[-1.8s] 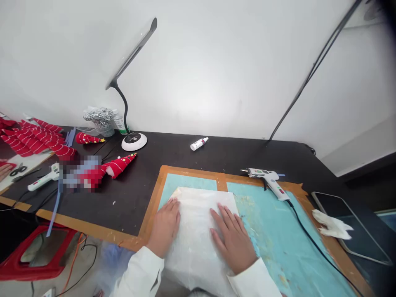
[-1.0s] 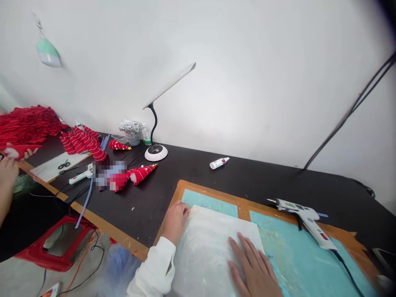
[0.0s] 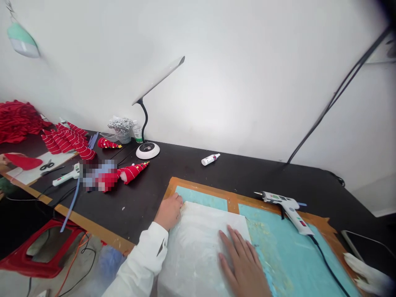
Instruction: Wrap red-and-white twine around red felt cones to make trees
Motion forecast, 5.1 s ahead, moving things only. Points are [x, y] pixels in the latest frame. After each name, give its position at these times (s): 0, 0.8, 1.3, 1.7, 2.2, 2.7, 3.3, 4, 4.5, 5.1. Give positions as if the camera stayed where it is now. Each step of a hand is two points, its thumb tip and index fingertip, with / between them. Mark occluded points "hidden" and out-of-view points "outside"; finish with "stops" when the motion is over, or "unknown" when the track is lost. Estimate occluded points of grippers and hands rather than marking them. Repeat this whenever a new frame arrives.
left hand: [177, 207]/[180, 208] [179, 206]/[181, 208] [179, 204]/[181, 208] [176, 208]/[180, 208] [178, 205]/[180, 207] [131, 172]/[119, 170] [130, 174]/[115, 168] outside/[161, 292] unknown
right hand: [221, 254]/[219, 233] [221, 256]/[219, 235] [221, 257]/[219, 235] [220, 255]/[218, 234] [220, 255]/[218, 234] [221, 255]/[218, 234] [221, 255]/[219, 234] [237, 295]/[222, 273] unknown

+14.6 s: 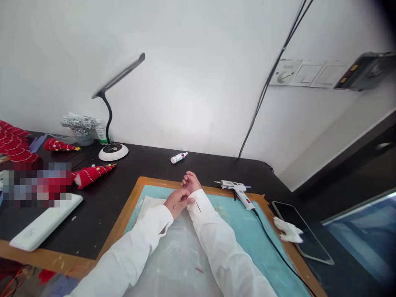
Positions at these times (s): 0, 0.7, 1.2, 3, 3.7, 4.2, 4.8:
decorated red felt tree with twine, pom-poms and yellow star: hidden [223, 161] [223, 161] [176, 179] [180, 175] stops
left hand: [196, 199]/[188, 201] [196, 203]/[185, 194] [196, 202]/[187, 195] [167, 178]/[178, 180] [173, 180]/[178, 178] [175, 181]/[178, 176] [170, 181]/[175, 175]
right hand: [187, 176]/[188, 174] [196, 168]/[199, 167] [205, 170]/[210, 160] [182, 190]/[185, 182] [192, 190]/[190, 187] [187, 188]/[188, 185] [190, 186]/[191, 183]

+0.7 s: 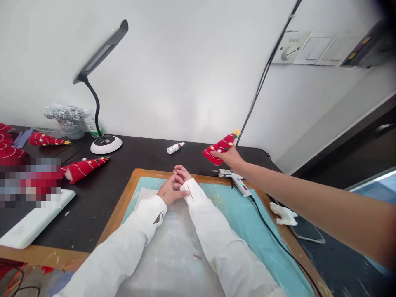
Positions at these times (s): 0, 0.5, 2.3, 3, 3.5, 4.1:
decorated red felt tree with twine, pom-poms and yellow star: [220, 148] [220, 148] [171, 169] [176, 165] stops
left hand: [192, 193]/[181, 184] [192, 191]/[183, 184] [162, 168]/[173, 170] [168, 170]/[173, 168] [169, 171]/[174, 165] [165, 172]/[170, 165]
right hand: [192, 156]/[195, 156] [202, 159]/[207, 148] [177, 180]/[180, 171] [188, 179]/[186, 177] [183, 178]/[184, 174] [186, 175]/[187, 173]

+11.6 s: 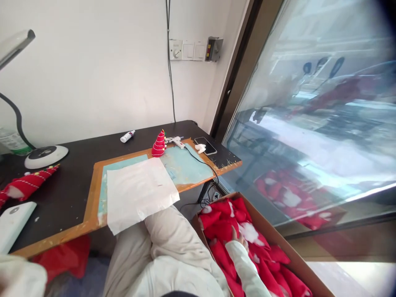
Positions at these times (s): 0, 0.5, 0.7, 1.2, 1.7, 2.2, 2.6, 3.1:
plain red felt cone with white stuffing: hidden hidden hidden [138, 150] [137, 157] [127, 149] [135, 156] [136, 152]

